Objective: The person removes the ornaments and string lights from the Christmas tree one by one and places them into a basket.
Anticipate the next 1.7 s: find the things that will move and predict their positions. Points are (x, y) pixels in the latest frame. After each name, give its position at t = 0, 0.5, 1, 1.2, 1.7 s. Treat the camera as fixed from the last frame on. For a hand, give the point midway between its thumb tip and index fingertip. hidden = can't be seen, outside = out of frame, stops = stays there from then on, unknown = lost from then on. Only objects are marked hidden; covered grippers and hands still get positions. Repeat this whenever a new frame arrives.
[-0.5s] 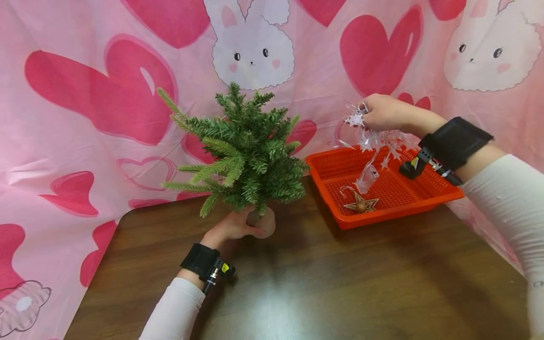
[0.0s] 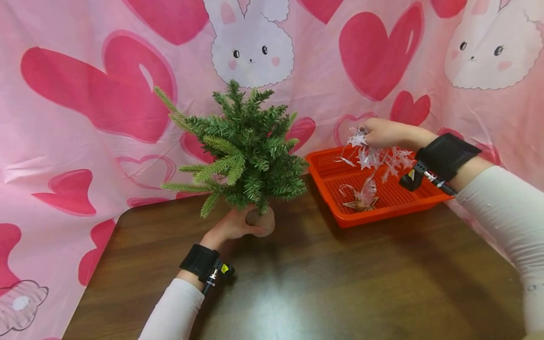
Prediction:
white snowflake string lights: (375, 160) (370, 177) (365, 188) (363, 194) hidden
right hand: (361, 143) (356, 163) (355, 175) (354, 180) unknown

